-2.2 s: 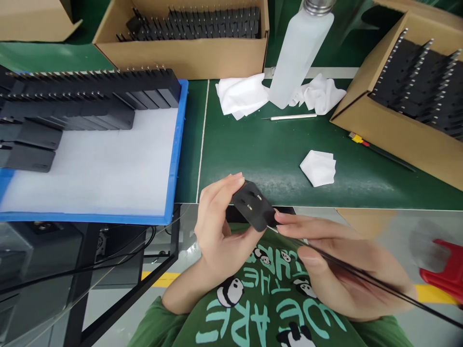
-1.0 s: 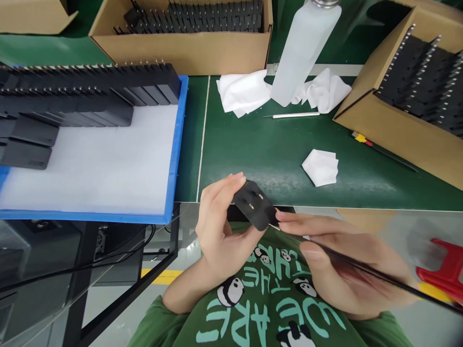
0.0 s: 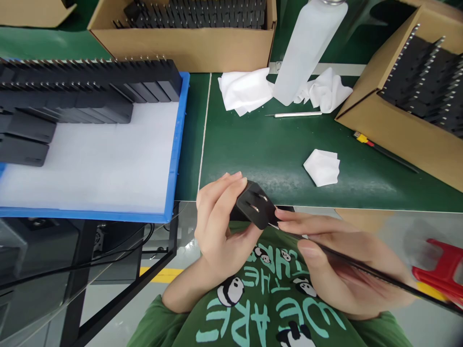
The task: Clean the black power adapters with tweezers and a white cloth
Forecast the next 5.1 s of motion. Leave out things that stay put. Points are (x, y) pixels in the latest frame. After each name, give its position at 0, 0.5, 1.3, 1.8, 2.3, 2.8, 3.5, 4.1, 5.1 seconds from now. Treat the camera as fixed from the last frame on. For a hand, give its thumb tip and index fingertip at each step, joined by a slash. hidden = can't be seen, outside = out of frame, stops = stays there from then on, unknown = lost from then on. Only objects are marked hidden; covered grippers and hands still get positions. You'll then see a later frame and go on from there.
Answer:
black power adapter: (256, 204) (256, 204) (260, 197) (309, 194) (329, 195) outside (396, 217) (188, 199) (293, 156)
black tweezers: (354, 262) (354, 259) (257, 133) stops
short cable with yellow USB plug: (385, 151) (385, 151) (385, 151) (385, 151) (385, 151) (385, 151) (385, 151) (385, 151) outside
left hand: (261, 207)/(249, 180) (258, 205)/(251, 180) (274, 206)/(254, 171) (304, 225)/(315, 160) (320, 259)/(349, 241) unknown
right hand: (294, 235)/(282, 238) (292, 235)/(282, 234) (272, 206)/(276, 195) (329, 181)/(296, 166) (362, 186)/(322, 167) outside (422, 197)/(368, 160) (289, 126)/(285, 123) (459, 111)/outside

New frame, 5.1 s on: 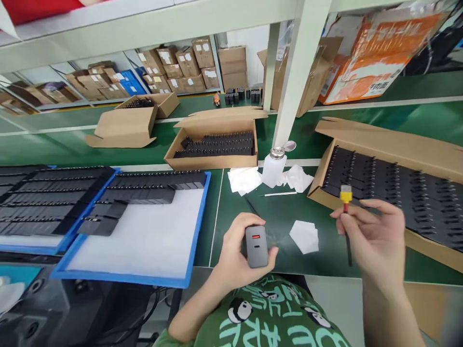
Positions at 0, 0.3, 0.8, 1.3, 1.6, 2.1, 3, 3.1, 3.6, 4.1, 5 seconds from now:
black power adapter: (257, 246) (251, 253) (248, 256) (248, 257) (249, 257) (249, 256) (255, 251) (255, 249) (248, 248) (240, 247) (238, 247)
short cable with yellow USB plug: (347, 226) (330, 231) (285, 217) (272, 234) (264, 252) (252, 282) hidden hidden hidden hidden hidden
left hand: (272, 249)/(264, 226) (266, 254)/(259, 230) (264, 258)/(255, 232) (261, 255)/(255, 235) (259, 255)/(254, 237) (255, 251)/(254, 239) (258, 248)/(259, 237) (260, 246)/(260, 235) (253, 237)/(256, 230) (246, 235)/(253, 237) (251, 230)/(248, 236)
right hand: (343, 215)/(350, 203) (320, 232)/(314, 223) (290, 226)/(282, 225) (291, 242)/(276, 245) (285, 256)/(263, 255) (286, 266)/(256, 260) (274, 246)/(256, 246) (272, 247)/(256, 245) (266, 252)/(271, 265) (265, 267)/(269, 281) (279, 283)/(276, 271)

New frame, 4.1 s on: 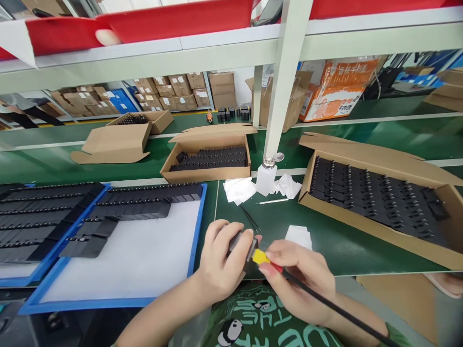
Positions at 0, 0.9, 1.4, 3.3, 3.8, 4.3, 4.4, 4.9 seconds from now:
black power adapter: (244, 246) (242, 245) (233, 245) (179, 259) (183, 262) (201, 251) (205, 252) (215, 258)
short cable with yellow USB plug: (315, 294) (326, 293) (306, 293) hidden hidden (284, 233) stops
left hand: (248, 236)/(255, 234) (252, 229)/(251, 233) (237, 232)/(242, 236) (210, 255)/(188, 231) (222, 258)/(197, 229) (238, 252)/(213, 221) (243, 256)/(218, 221) (256, 275)/(232, 226)
right hand: (267, 258)/(272, 267) (280, 271)/(277, 256) (288, 270)/(278, 273) unknown

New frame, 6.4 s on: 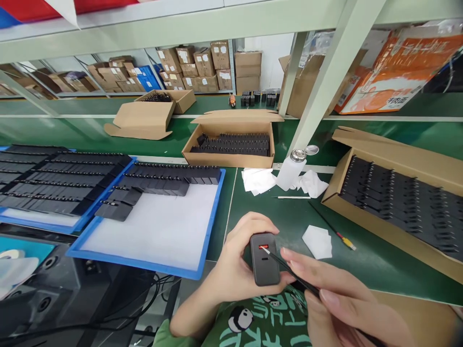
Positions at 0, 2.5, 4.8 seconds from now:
black tweezers: (315, 288) (358, 274) (275, 222)
left hand: (290, 280)/(280, 235) (291, 285)/(275, 238) (155, 200)/(141, 190)
right hand: (309, 304)/(319, 292) (337, 274)/(344, 261) unknown

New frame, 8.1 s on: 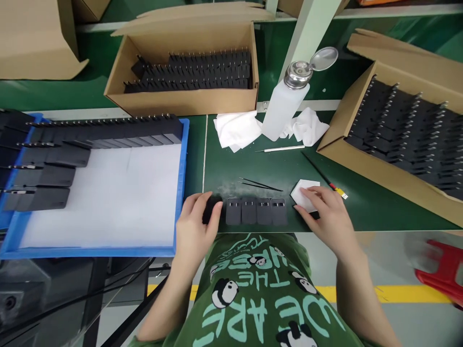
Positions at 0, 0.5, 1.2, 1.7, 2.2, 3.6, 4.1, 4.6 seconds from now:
folded white cloth: (305, 194) (313, 196) (322, 184) (307, 64) (305, 76) (315, 53) (303, 61) (345, 57)
left hand: (217, 205)/(212, 195) (229, 221)/(229, 191) (227, 225)/(217, 190) (221, 216)/(214, 190) (222, 216)/(216, 191) unknown
right hand: (302, 204)/(301, 191) (307, 194)/(311, 197) (334, 176)/(338, 178) (311, 75)/(291, 79) (302, 86)/(292, 76) (313, 71)/(291, 70) (306, 74)/(289, 74) (332, 67)/(330, 54)

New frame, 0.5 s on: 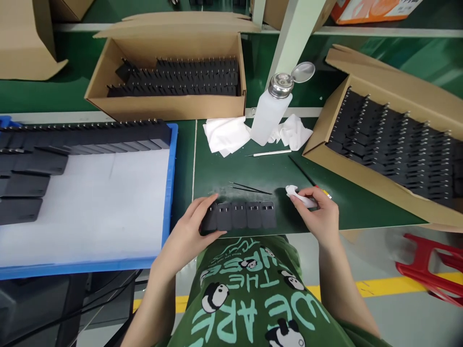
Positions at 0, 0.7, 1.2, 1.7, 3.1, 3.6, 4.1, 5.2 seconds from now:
folded white cloth: (300, 198) (307, 186) (288, 77) (287, 87) (295, 67) (285, 73) (319, 73) (261, 219)
left hand: (220, 227)/(218, 196) (217, 231)/(207, 195) (211, 222)/(204, 196) (212, 222)/(206, 196) unknown
right hand: (294, 196)/(298, 199) (317, 179)/(321, 181) (292, 87)/(275, 89) (285, 95)/(275, 86) (294, 82)/(275, 80) (288, 85)/(273, 84) (308, 81)/(307, 69) (250, 238)/(234, 237)

